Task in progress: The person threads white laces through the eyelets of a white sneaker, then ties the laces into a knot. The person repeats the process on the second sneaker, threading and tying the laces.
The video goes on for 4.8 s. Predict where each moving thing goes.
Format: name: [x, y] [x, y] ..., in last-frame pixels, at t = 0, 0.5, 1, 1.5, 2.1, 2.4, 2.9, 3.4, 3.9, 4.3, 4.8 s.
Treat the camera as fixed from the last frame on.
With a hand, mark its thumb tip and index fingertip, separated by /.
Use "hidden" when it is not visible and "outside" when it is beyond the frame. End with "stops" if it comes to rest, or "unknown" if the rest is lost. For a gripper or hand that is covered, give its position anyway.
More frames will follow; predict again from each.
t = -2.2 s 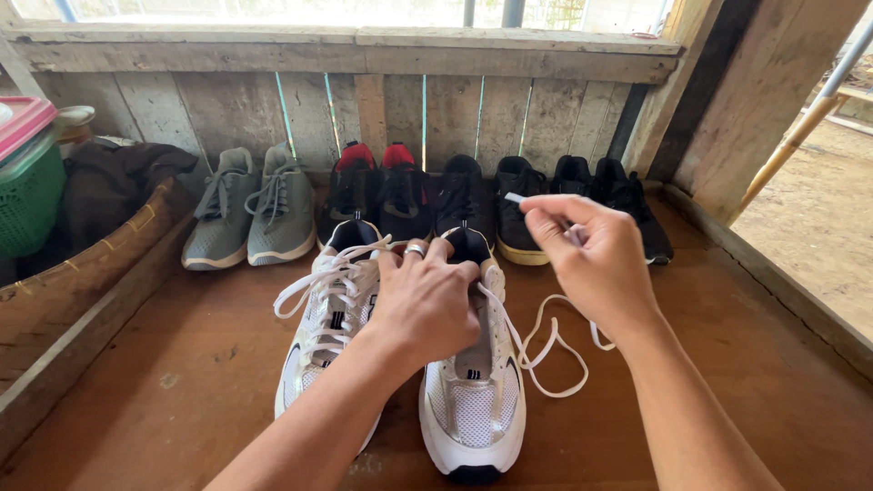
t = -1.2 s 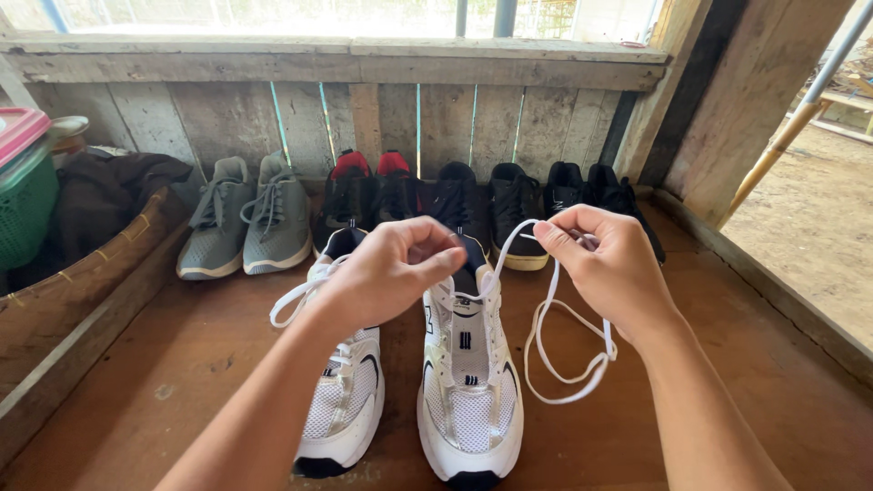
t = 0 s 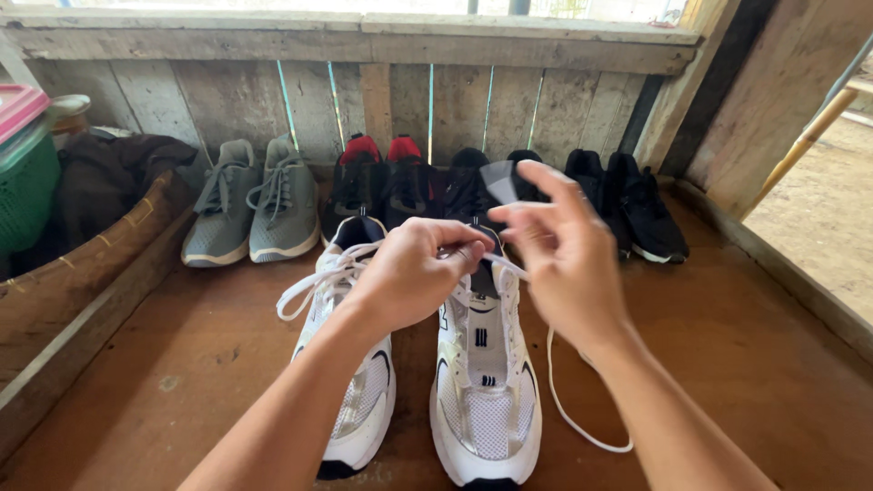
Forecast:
white shoelace: [551, 348] [544, 353] [544, 336] [553, 294] [550, 298] [552, 297] [560, 302] [561, 212] [524, 233] [573, 317] [581, 327]
left hand: [484, 248]/[488, 248] [473, 235]/[466, 231] [471, 228]/[477, 224] [431, 208]/[437, 212] [480, 219]/[491, 248] [478, 229]/[474, 242] [425, 222]/[427, 214] [294, 172]/[298, 163] [340, 169]/[343, 166] [519, 249]/[508, 256] [501, 250]/[498, 264]
right hand: [517, 212]/[517, 179] [491, 231]/[483, 229] [496, 233]/[486, 236] [534, 227]/[525, 247] [531, 221]/[519, 240] [539, 215]/[528, 232] [553, 237]/[552, 260] [608, 218]/[609, 242] [581, 217]/[587, 246] [527, 240]/[517, 265] [517, 257]/[514, 273]

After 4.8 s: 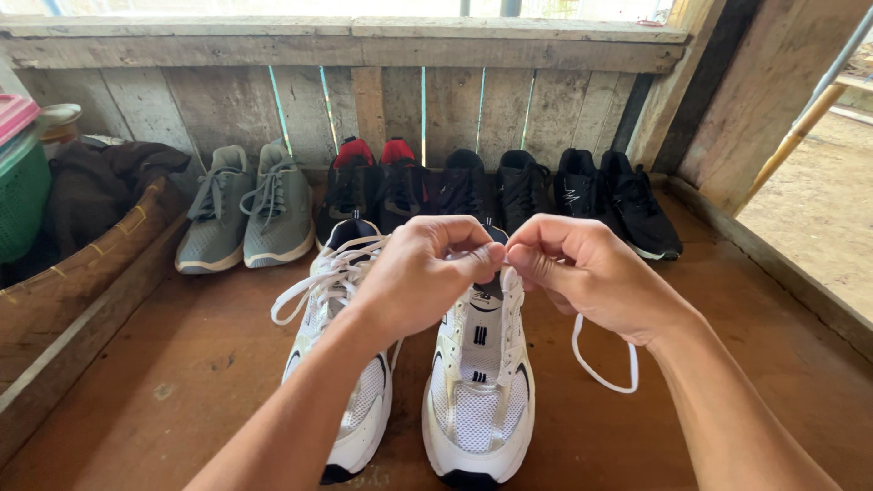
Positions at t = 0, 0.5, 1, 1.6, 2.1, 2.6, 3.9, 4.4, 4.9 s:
white shoelace: [577, 327] [548, 334] [477, 236] [439, 203] [434, 222] [466, 218] [461, 225] [481, 242] [522, 334]
left hand: [496, 252]/[493, 266] [485, 260]/[484, 270] [426, 223]/[423, 237] [369, 197]/[369, 213] [403, 218]/[407, 230] [441, 217]/[443, 229] [415, 232]/[412, 246] [438, 246]/[439, 259] [474, 247]/[481, 247]
right hand: [512, 258]/[510, 275] [495, 263]/[489, 284] [546, 245]/[550, 279] [613, 210]/[604, 213] [593, 202]/[588, 200] [505, 239]/[500, 253] [671, 170]/[651, 184] [688, 173]/[679, 182] [493, 259]/[493, 275]

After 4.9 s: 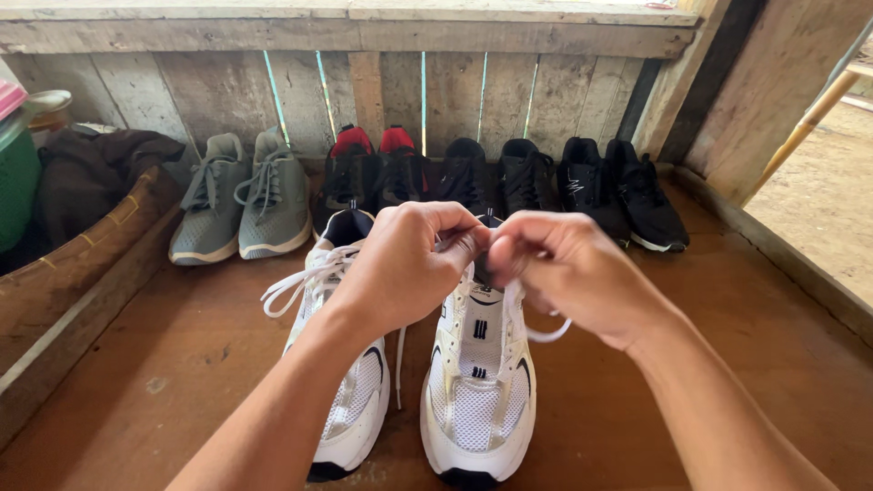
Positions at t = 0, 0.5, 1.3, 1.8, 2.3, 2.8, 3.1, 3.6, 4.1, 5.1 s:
white shoelace: [525, 327] [563, 220] [571, 289] [540, 292] [549, 292] [545, 291] [550, 292] [559, 297] [546, 301] [562, 331]
left hand: [476, 238]/[484, 238] [459, 253]/[463, 267] [483, 281]/[488, 280] [488, 282]/[501, 281] [502, 287]/[511, 283] [499, 263]/[513, 264] [526, 264]/[525, 255] [487, 358]/[497, 333] [494, 330]/[499, 283] [494, 379]/[496, 367]
right hand: [496, 250]/[496, 267] [677, 167]/[661, 185] [618, 192]/[617, 195] [522, 243]/[511, 246] [534, 249]/[526, 247] [530, 263]/[522, 251] [537, 269]/[530, 266] [551, 267]/[549, 273] [530, 277]/[526, 291] [540, 355]/[549, 363]

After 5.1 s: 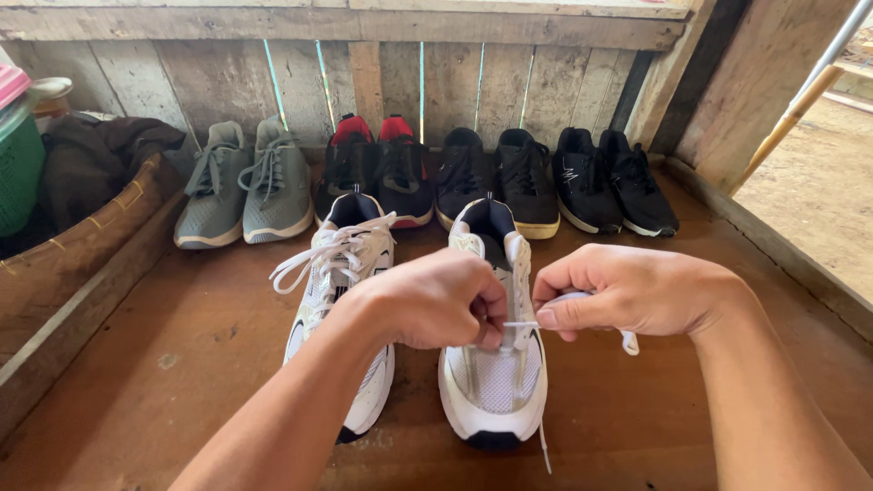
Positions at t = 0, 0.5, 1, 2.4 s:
white shoelace: [559, 300] [568, 300] [543, 291] [535, 296]
unlaced white sneaker: [492, 334] [495, 332] [478, 291] [477, 297]
left hand: [494, 347]/[496, 336] [488, 286]/[465, 251] [466, 260]/[439, 213] [482, 328]/[493, 313]
right hand: [539, 323]/[546, 332] [536, 325]/[547, 335] [513, 310]/[524, 323] [510, 316]/[519, 318]

